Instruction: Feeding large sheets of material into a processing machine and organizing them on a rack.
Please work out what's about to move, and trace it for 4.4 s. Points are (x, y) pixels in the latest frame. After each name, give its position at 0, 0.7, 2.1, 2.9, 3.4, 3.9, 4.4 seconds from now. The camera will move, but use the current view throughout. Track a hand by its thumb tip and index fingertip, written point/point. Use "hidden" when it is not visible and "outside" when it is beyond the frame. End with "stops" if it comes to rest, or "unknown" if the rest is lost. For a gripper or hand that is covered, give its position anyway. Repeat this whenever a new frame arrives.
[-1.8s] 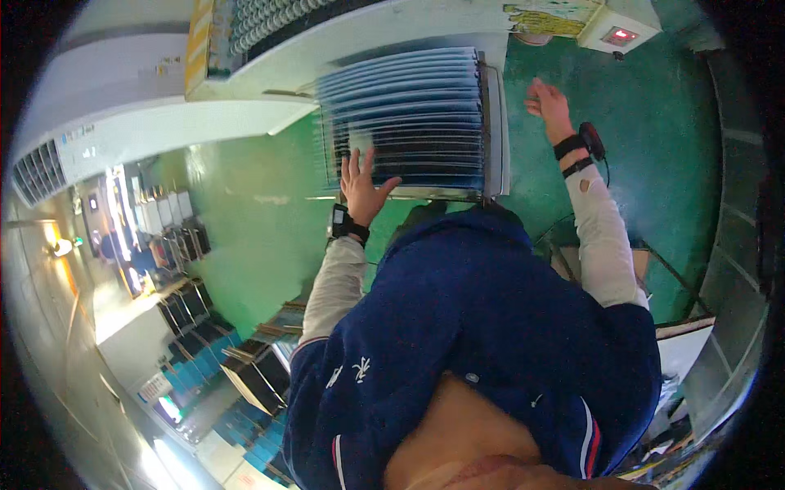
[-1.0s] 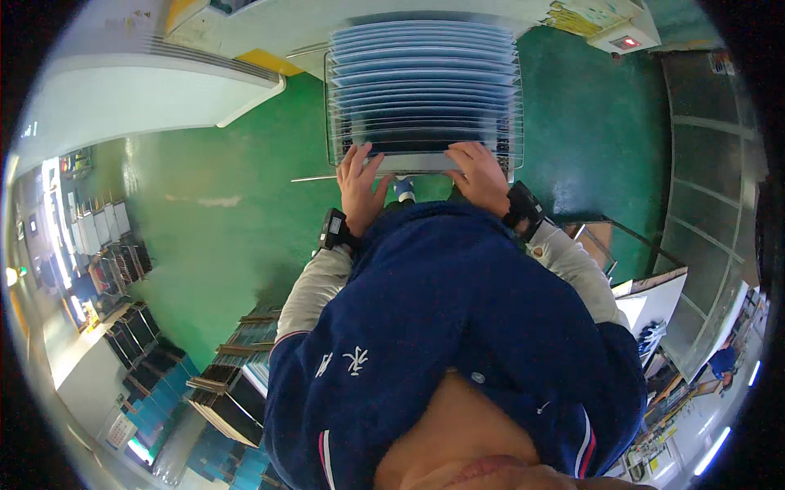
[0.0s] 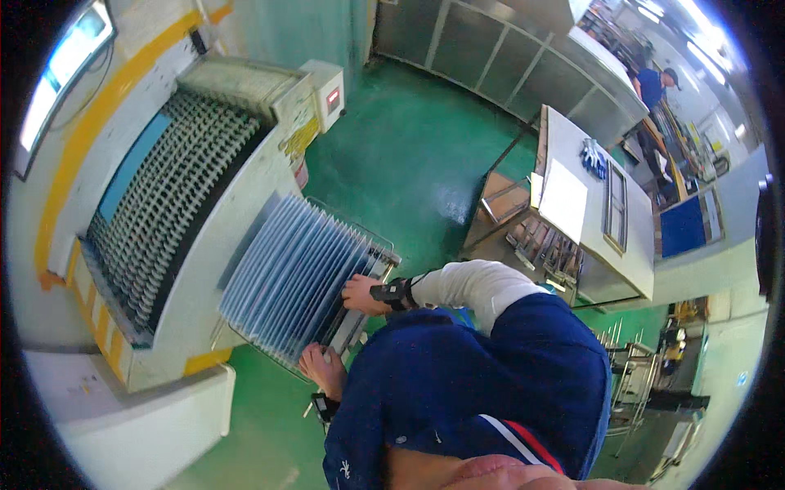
large white-faced sheet: hidden hidden hidden (322, 338) (330, 345) (293, 356) (203, 265)
large white-faced sheet: hidden hidden hidden hidden hidden (286, 331) (216, 258)
left hand: (333, 350)/(324, 348) (286, 400)/(281, 399) (328, 397)/(325, 398) (356, 345)/(356, 348) (347, 344)/(355, 342) (324, 357)/(338, 351) (252, 353)/(255, 334)
right hand: (360, 305)/(354, 304) (356, 302)/(349, 300) (351, 294)/(349, 297) (354, 297)/(350, 298) (348, 295)/(348, 295) (321, 273)/(326, 264) (241, 177)/(237, 183)

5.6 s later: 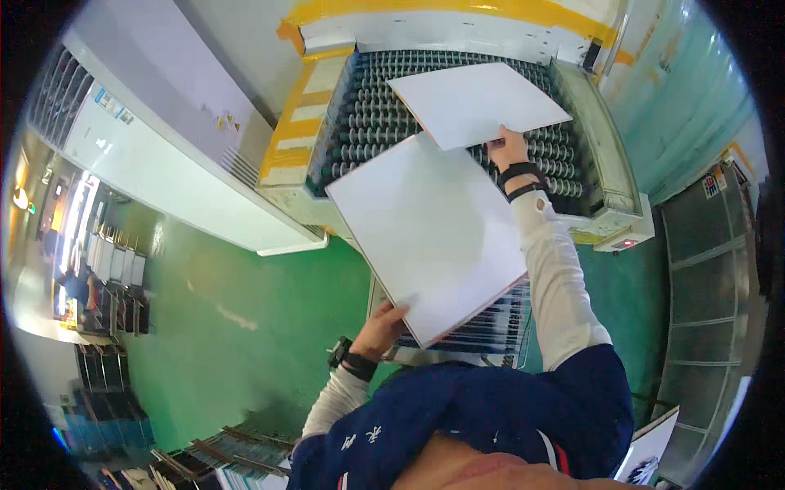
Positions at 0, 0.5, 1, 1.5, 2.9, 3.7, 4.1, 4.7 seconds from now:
large white-faced sheet: (478, 103) (449, 81) (449, 81) (449, 81) (449, 81) hidden hidden hidden
large white-faced sheet: (429, 235) (419, 218) (447, 188) (449, 173) (453, 123) stops
large white and blue sheet: hidden hidden hidden hidden hidden (417, 366) (423, 359) (423, 304)
left hand: (396, 312)/(403, 302) (424, 300)/(433, 297) (472, 261)/(484, 262) (497, 222)/(507, 221) (359, 302)/(366, 299) (380, 379)/(383, 375) (391, 378)/(394, 374) (377, 368)/(391, 364)
right hand: (480, 137)/(478, 135) (447, 107)/(445, 108) (660, 342)/(642, 355) (675, 426)/(721, 404) (550, 379)/(549, 364) (447, 369)/(434, 354) (448, 350)/(451, 349) (500, 295)/(504, 297)

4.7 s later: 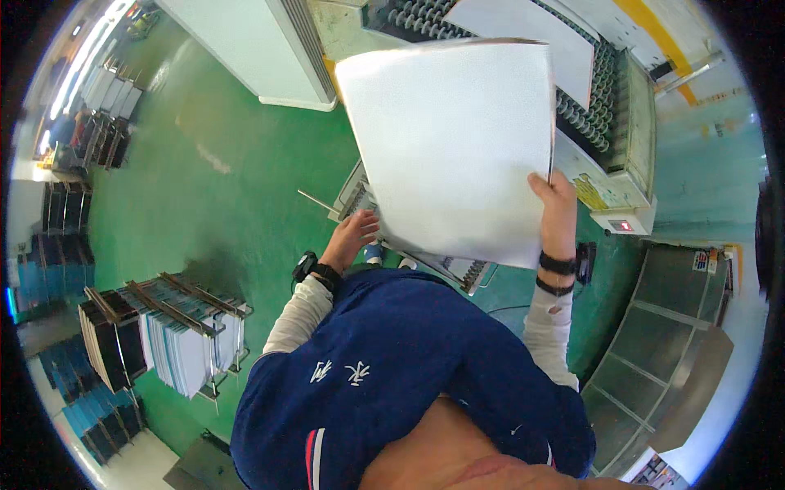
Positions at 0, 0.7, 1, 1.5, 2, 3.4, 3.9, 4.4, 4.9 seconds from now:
large white and blue sheet: (451, 147) (431, 102) (425, 103) (411, 113) (413, 112) (430, 75) (423, 5) (430, 57) (429, 62)
large white and blue sheet: hidden hidden hidden (416, 230) (416, 230) (415, 226) (490, 203) (547, 161) (545, 143)
left hand: (360, 210)/(373, 216) (345, 162)/(365, 160) (352, 160)/(363, 156) (348, 138)/(354, 134) (351, 133)/(360, 130) (362, 118)/(367, 109) (312, 72)/(333, 54) (352, 97)/(358, 90) (362, 104)/(366, 96)
right hand: (527, 179)/(528, 186) (488, 118)/(480, 116) (496, 126)/(484, 127) (459, 240)/(459, 230) (452, 250)/(451, 240) (439, 237)/(440, 234) (528, 211)/(532, 211) (599, 199)/(593, 194) (594, 180)/(589, 180)

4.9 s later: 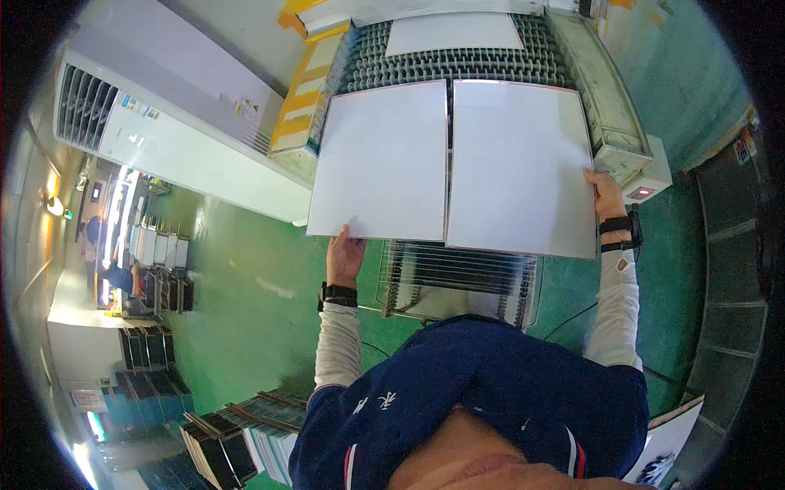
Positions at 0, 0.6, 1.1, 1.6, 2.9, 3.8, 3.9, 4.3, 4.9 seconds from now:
large white and blue sheet: (383, 159) (383, 159) (385, 153) (383, 156) (337, 233) (379, 208) (380, 208) (400, 198) (457, 191)
large white and blue sheet: (520, 167) (518, 159) (521, 162) (523, 156) (445, 66) (446, 56) (450, 51) stops
left hand: (345, 227)/(346, 219) (346, 215)/(348, 206) (344, 220)/(347, 211) (340, 226)/(343, 216) (316, 322)/(317, 311) (335, 292)/(337, 281) (336, 291)/(339, 281) (343, 275)/(348, 263) (381, 241)/(391, 230)
right hand: (586, 169)/(582, 171) (584, 171)/(583, 172) (580, 170)/(581, 174) (578, 157)/(575, 159) (465, 105)/(454, 93) (473, 94)/(464, 82) (475, 93)/(468, 81) (499, 129)/(488, 130) (527, 196)/(518, 188)

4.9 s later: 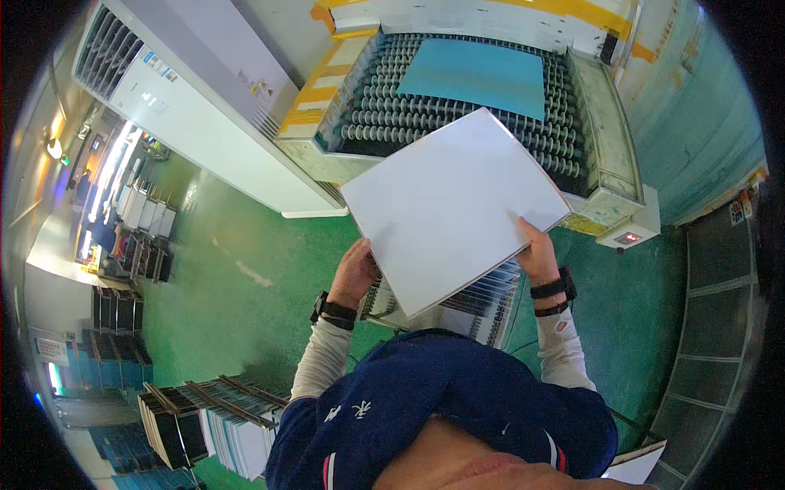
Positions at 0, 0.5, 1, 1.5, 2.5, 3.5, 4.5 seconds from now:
large white and blue sheet: (451, 208) (453, 209) (532, 137) (465, 129) (461, 144) (467, 130) (478, 100)
left hand: (370, 243)/(382, 234) (380, 258)/(389, 249) (369, 263)/(386, 256) (312, 308)/(321, 304) (338, 343)/(346, 342) (348, 343)/(351, 340) (349, 337)/(355, 335)
right hand: (518, 224)/(510, 216) (515, 229)/(500, 224) (557, 207)/(557, 194) (502, 171)/(489, 148) (465, 194)/(456, 164) (459, 176)/(460, 146) (535, 148)/(537, 137)

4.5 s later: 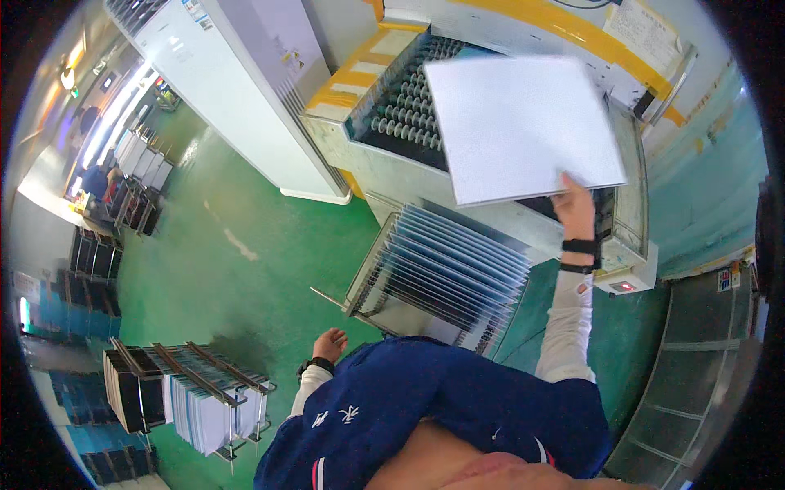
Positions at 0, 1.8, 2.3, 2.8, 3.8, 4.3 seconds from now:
large white and blue sheet: (521, 126) (486, 116) stops
left hand: (333, 329)/(339, 328) (344, 340)/(345, 336) (336, 355)/(342, 354) (345, 339)/(348, 339) (346, 377)/(348, 381) (341, 377)/(344, 376)
right hand: (564, 186)/(567, 175) (429, 288)/(429, 281) (415, 331)/(411, 305) (427, 312)/(434, 304) (436, 299)/(446, 291) (460, 279)/(467, 272)

